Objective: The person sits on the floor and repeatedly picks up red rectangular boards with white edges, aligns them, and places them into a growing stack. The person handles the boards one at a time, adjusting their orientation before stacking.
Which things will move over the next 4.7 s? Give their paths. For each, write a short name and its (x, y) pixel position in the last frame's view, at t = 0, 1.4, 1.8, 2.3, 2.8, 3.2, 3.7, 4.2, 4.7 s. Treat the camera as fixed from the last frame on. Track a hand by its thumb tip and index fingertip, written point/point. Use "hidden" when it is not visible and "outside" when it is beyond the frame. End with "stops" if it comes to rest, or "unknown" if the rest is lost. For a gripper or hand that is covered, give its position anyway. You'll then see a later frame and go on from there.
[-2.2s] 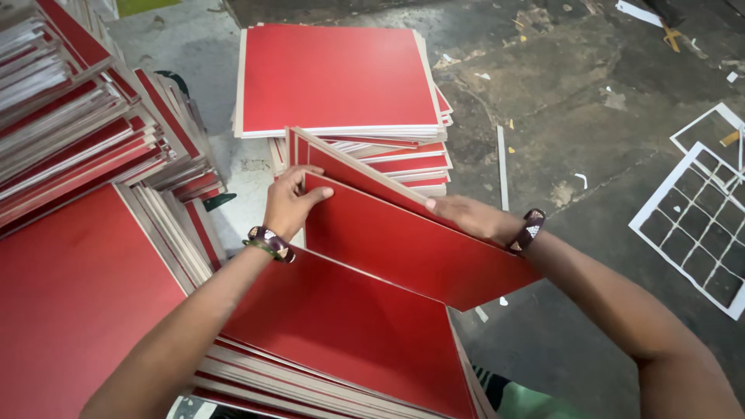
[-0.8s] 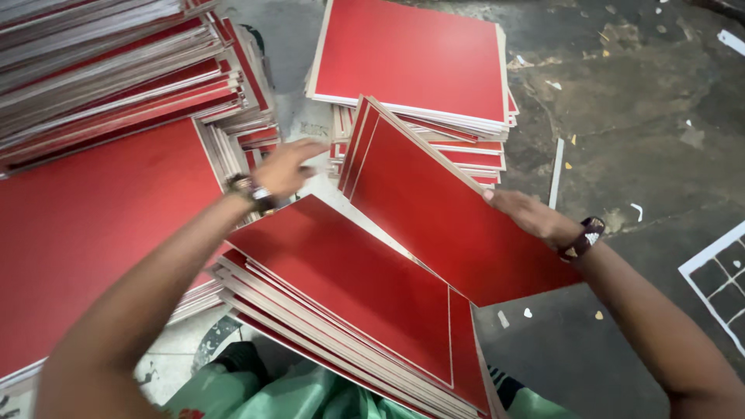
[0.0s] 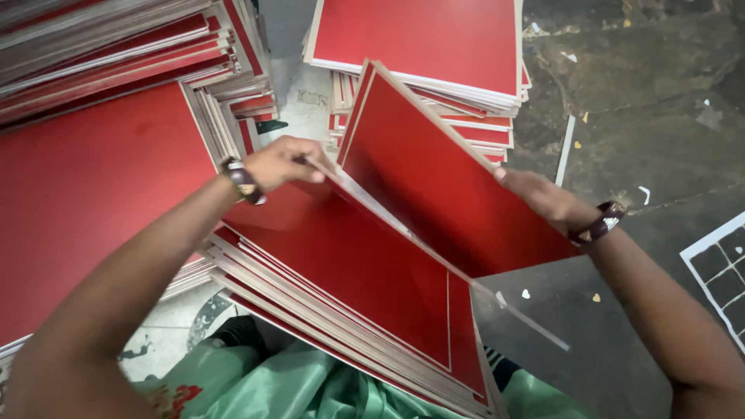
left hand: (324, 177)/(313, 174) (378, 109)/(359, 95) (310, 155)/(312, 155) (239, 154)/(264, 158) (306, 106)/(312, 89) (344, 79)/(341, 73) (264, 180)/(275, 180) (204, 196)/(243, 200) (349, 80)/(352, 64)
right hand: (503, 174)/(479, 181) (489, 179)/(468, 186) (499, 168)/(482, 186) (494, 168)/(483, 180) (492, 167)/(476, 183) (489, 169)/(474, 185) (495, 160)/(486, 169) (499, 168)/(493, 177) (479, 179)/(457, 185)

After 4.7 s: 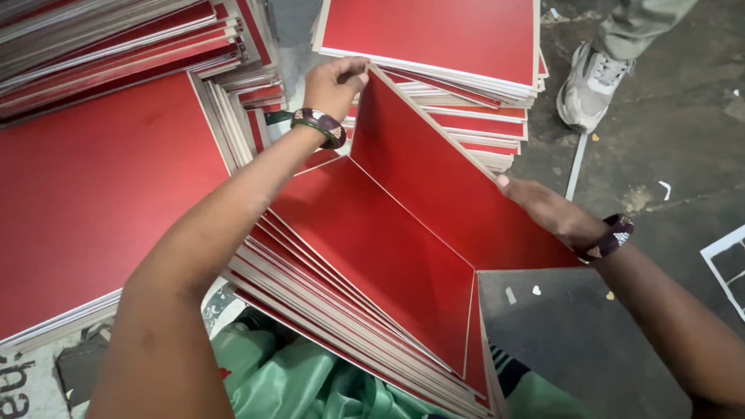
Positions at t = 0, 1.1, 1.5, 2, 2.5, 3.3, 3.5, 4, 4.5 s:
thin bunch of red boards: (454, 186) (455, 186) (455, 184) (465, 166) (469, 173) (466, 176) (470, 177) (459, 185) (444, 205)
left hand: (365, 73)/(368, 57) (357, 77)/(361, 69) (352, 67)/(348, 70) (296, 184)/(305, 182) (240, 187)/(258, 189) (368, 78)/(353, 84) (339, 111)/(337, 119) (261, 184)/(263, 183) (397, 144)/(384, 156)
right hand: (502, 179)/(476, 183) (503, 180)/(476, 189) (503, 184)/(474, 188) (528, 158)/(511, 174) (518, 164)/(506, 174) (492, 205)/(481, 198) (506, 184)/(494, 188) (494, 203)/(510, 204) (476, 210)/(462, 216)

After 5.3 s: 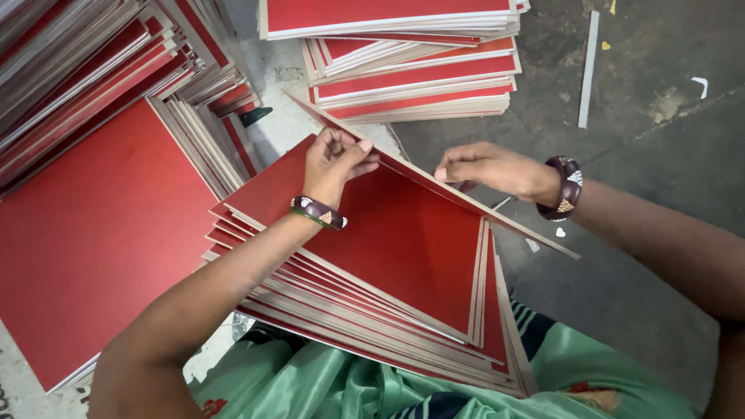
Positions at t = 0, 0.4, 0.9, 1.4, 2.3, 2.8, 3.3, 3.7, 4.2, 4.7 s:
stack of red boards: (372, 258) (372, 258) (372, 258) (372, 258) (372, 258) (372, 258) (372, 258) (372, 258) (372, 258) (359, 274)
thin bunch of red boards: (425, 177) (426, 173) (426, 187) (427, 184) (440, 145) (420, 195) (421, 191) (426, 185) (459, 115) (394, 218)
left hand: (362, 144)/(350, 145) (369, 144)/(354, 142) (365, 153)/(347, 149) (365, 153)/(349, 148) (313, 248)/(320, 251) (358, 161)/(365, 171) (354, 158)/(363, 163) (354, 155)/(362, 154) (333, 229)/(337, 229) (326, 335)/(311, 358)
right hand: (440, 174)/(439, 186) (439, 169)/(429, 172) (433, 180)/(425, 159) (393, 164)/(395, 158) (440, 123)/(445, 119) (400, 200)/(390, 171) (401, 184)/(392, 170) (404, 166)/(393, 160) (500, 112)/(506, 95) (416, 275)/(392, 239)

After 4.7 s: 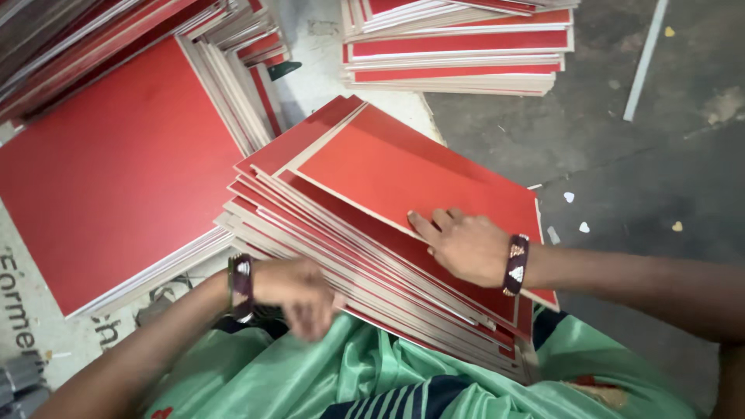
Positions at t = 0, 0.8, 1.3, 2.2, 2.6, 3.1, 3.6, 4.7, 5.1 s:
stack of red boards: (378, 244) (407, 172) (436, 130) (471, 166) (456, 168) (485, 141) (493, 167) (143, 164) (134, 178)
left hand: (339, 299)/(322, 320) (410, 191)/(386, 184) outside (361, 112)/(348, 81) (347, 126)/(345, 69) (374, 86)/(364, 57) (374, 158)/(369, 133) (53, 211)/(21, 220) (58, 229)/outside
right hand: (435, 252)/(415, 213) (455, 249)/(442, 164) (493, 166)/(509, 88) (613, 251)/(641, 195) (548, 247)/(610, 203) (596, 188)/(610, 177) (566, 205)/(571, 191) (244, 124)/(249, 109) (331, 133)/(341, 113)

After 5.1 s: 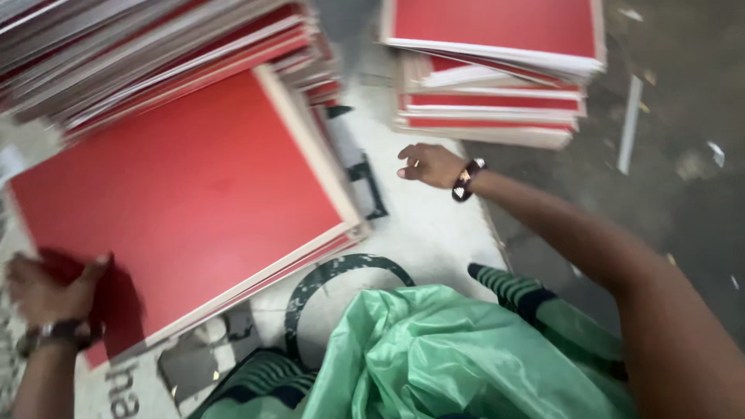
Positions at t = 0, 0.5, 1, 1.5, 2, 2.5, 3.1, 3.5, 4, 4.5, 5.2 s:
stack of red boards: (186, 209) (186, 193) stops
stack of red boards: (495, 26) (495, 26) (501, 21) (485, 19) (470, 24) (469, 27) (470, 27) (472, 24) (481, 44) (481, 153) (535, 148)
left hand: (109, 257)/(9, 247) (283, 263)/(258, 210) (284, 264)/(253, 215) (280, 261)/(254, 211) (284, 264)/(250, 216) (284, 269)/(248, 222) (284, 265)/(252, 219) (279, 269)/(247, 222) (292, 248)/(262, 206) (434, 195)/(438, 201) (393, 177)/(372, 164)
right hand: (398, 173)/(401, 157) (563, 78)/(583, 68) (566, 48)/(564, 68) (505, 90)/(508, 99) (501, 96)/(497, 106) (513, 94)/(506, 102) (513, 85)/(505, 98) (522, 72)/(509, 87) (489, 133)/(478, 135) (517, 259)/(500, 256) (583, 200)/(594, 170)

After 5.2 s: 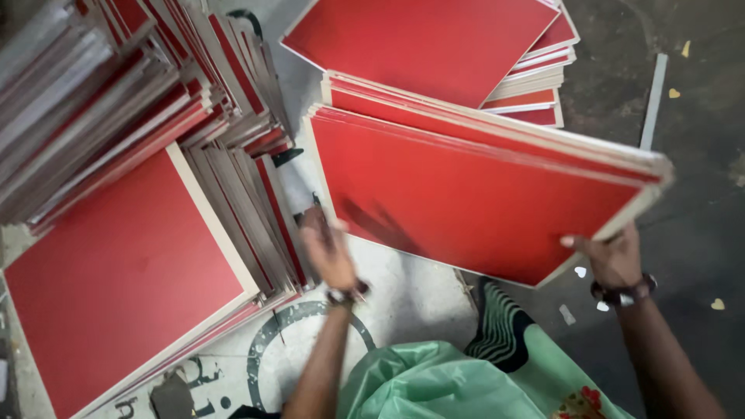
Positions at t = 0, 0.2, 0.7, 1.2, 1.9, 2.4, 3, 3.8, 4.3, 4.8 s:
stack of red boards: (477, 186) (479, 207) (459, 274) (392, 273) (376, 272) (382, 257) (389, 254) (390, 255) (396, 260) (394, 259)
left hand: (336, 224)/(316, 210) (286, 169)/(276, 144) (281, 179)/(291, 170) (272, 117)/(278, 107) (349, 235)/(292, 202) (366, 237)/(303, 198) (372, 227)/(308, 190) (371, 228)/(307, 185) (375, 234)/(308, 197) (379, 231)/(308, 196)
right hand: (566, 236)/(584, 196) (571, 289)/(581, 257) (555, 348)/(584, 304) (487, 358)/(482, 311) outside/(471, 379) (439, 298)/(423, 274) (398, 243)/(391, 230) (395, 230)/(388, 225) (425, 225)/(417, 222) (376, 213)/(372, 204)

